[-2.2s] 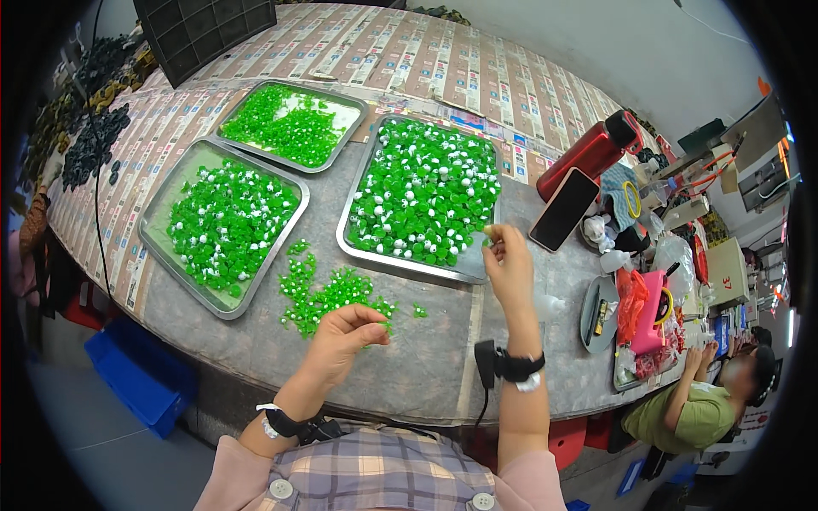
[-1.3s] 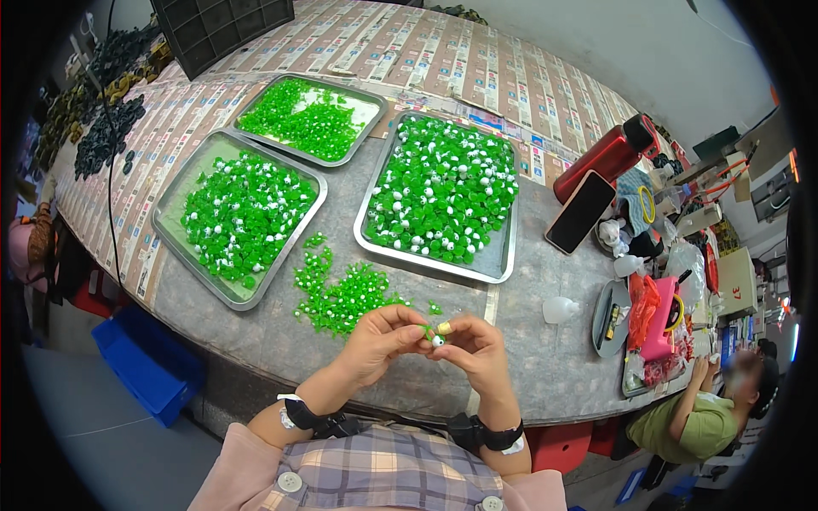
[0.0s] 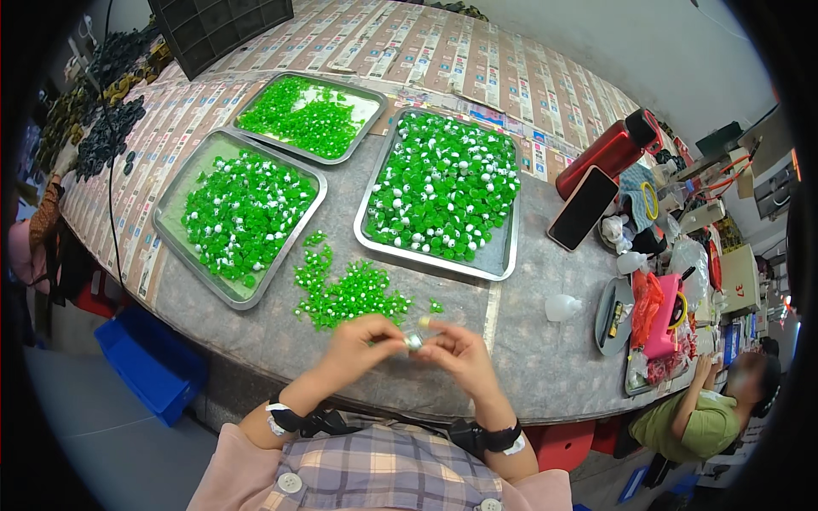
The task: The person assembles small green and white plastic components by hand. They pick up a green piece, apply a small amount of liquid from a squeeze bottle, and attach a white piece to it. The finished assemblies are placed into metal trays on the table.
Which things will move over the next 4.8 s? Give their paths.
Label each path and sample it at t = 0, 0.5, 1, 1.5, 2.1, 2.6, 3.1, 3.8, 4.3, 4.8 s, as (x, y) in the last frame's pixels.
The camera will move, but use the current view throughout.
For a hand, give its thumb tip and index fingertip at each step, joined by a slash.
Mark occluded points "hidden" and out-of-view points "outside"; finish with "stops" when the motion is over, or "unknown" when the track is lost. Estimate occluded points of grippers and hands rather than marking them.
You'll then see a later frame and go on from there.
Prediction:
translucent white squeeze bottle: (562, 308) (562, 308) (562, 308) (562, 308) (565, 306) (543, 338) (499, 348) (502, 343) (505, 349) (571, 303)
small green plastic piece: (436, 307) (438, 306) (445, 297) (423, 324) (413, 314) (424, 328) (424, 332) (426, 331) (427, 329) (415, 321)
left hand: (396, 336)/(393, 333) (343, 284)/(343, 270) (409, 322)/(411, 313) (419, 332)/(421, 323) (403, 315)/(410, 307) (415, 327)/(416, 323) (417, 330)/(420, 328) (417, 329)/(421, 330) (419, 334)/(419, 325) (407, 323)/(408, 315)
right hand: (434, 340)/(431, 325) (442, 316)/(451, 308) (443, 308)/(452, 298) (430, 333)/(433, 322) (554, 305)/(574, 297) (534, 356)/(557, 324) (466, 363)/(516, 330) (478, 355)/(522, 327) (487, 361)/(524, 331) (565, 309)/(576, 300)

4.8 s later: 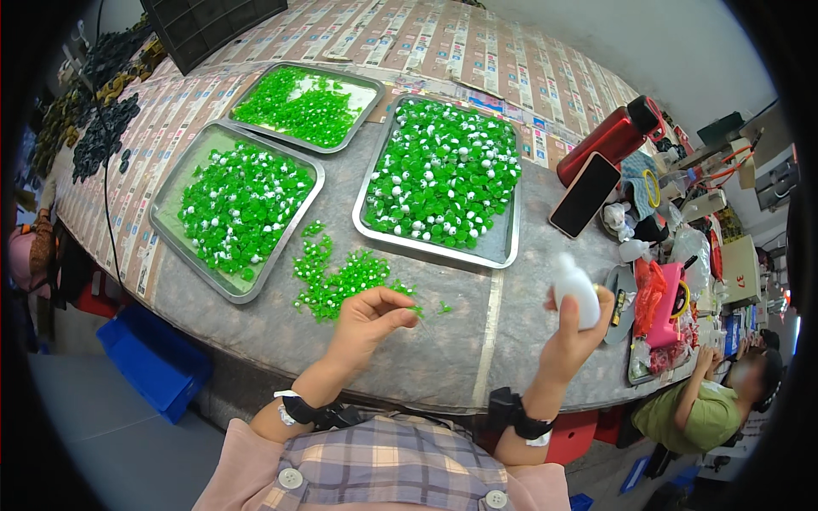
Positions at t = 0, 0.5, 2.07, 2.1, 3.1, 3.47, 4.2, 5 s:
small green plastic piece: (417, 310) (400, 303) (424, 317) (425, 318) (423, 316) (427, 330) hidden hidden
white and green plastic ball piece: hidden hidden (428, 307) (429, 309) (432, 319) (435, 329) hidden hidden
small green plastic piece: (445, 308) (445, 308) (445, 308) (445, 308) (445, 308) (445, 308) (446, 301) (399, 301)
left hand: (408, 313)/(409, 304) (392, 299)/(393, 294) (415, 315)/(416, 309) (415, 316)/(417, 310) (416, 318)/(418, 314) (423, 335)/(421, 325) (320, 257)/(316, 239) (391, 299)/(395, 297)
right hand: (569, 297)/(580, 288) (577, 282)/(594, 278) (435, 317)/(441, 304) (436, 316)/(442, 304) (438, 328)/(442, 313) (440, 334)/(436, 315) (445, 309)/(452, 300) (574, 289)/(598, 287)

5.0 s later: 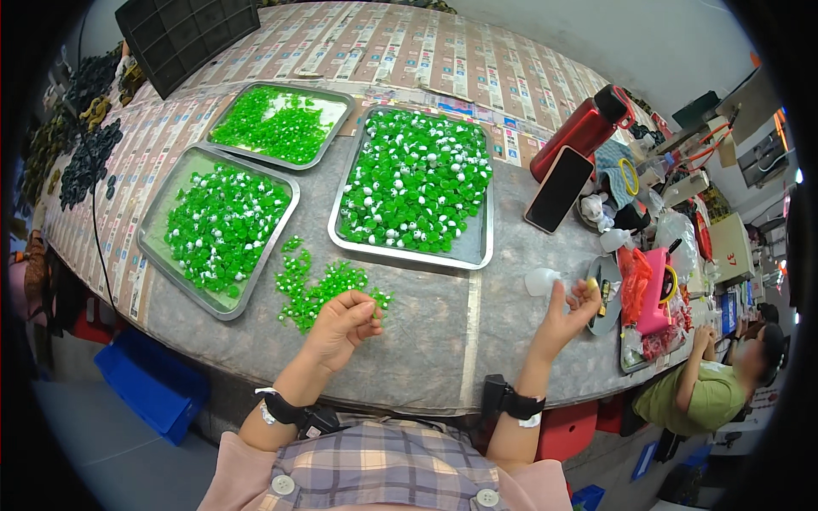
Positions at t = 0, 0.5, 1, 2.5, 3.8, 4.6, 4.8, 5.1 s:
translucent white squeeze bottle: (541, 281) (548, 299) (474, 339) (473, 335) (541, 288) stops
small green plastic piece: (377, 308) (397, 321) (399, 326) (400, 324) (373, 315) (395, 317) stops
white and green plastic ball piece: hidden hidden hidden hidden (453, 243) (407, 325) (408, 324) (410, 319)
left hand: (370, 306)/(374, 305) (385, 320)/(393, 311) (389, 325)/(390, 323) (391, 326)/(392, 318) (363, 310)/(365, 305) (383, 314)/(389, 309) stops
right hand: (554, 284)/(579, 280) (532, 314)/(553, 287) (437, 357)/(487, 320) (443, 347)/(484, 318) (456, 251)/(459, 242) (412, 337)/(414, 317) (413, 332)/(416, 314) (415, 328)/(419, 310)

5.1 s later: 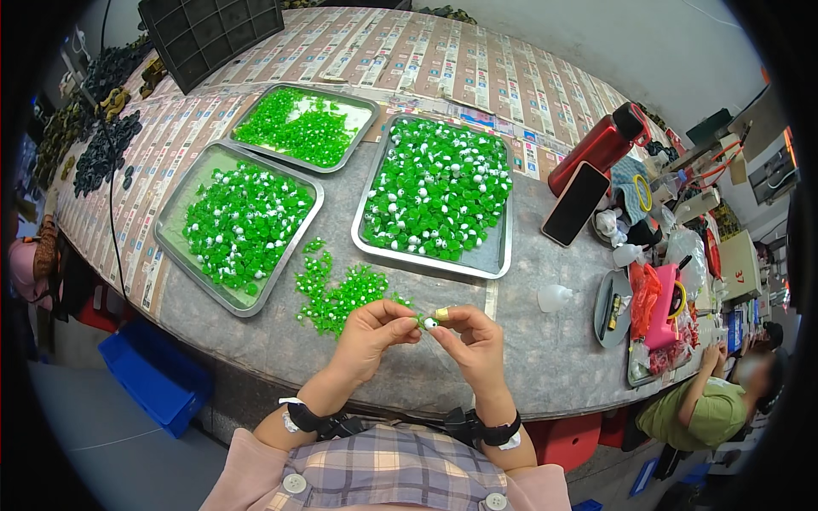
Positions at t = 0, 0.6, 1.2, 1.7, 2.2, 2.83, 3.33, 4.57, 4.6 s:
translucent white squeeze bottle: (555, 298) (555, 298) (555, 298) (555, 298) (555, 298) (555, 298) (558, 295) (494, 349) (494, 347)
small green plastic piece: (419, 321) (423, 337) hidden hidden hidden hidden hidden hidden hidden
small green plastic piece: hidden hidden hidden (466, 309) (460, 302) (434, 332) (427, 327) (429, 335) (429, 335)
left hand: (408, 320)/(411, 316) (418, 340)/(416, 332) (296, 267)/(292, 256) (407, 346)/(405, 336) (415, 329)/(417, 324) (428, 335)/(432, 329) (419, 328)/(425, 321) (419, 334)/(422, 334) (420, 333)/(423, 334)
right hand: (433, 332)/(438, 315) (435, 338)/(429, 323) (390, 315)/(391, 304) (473, 313)/(474, 308) (462, 309)/(466, 301) (443, 345)/(447, 326) (546, 297)/(564, 285) (457, 358)/(503, 330) (457, 357)/(502, 329)

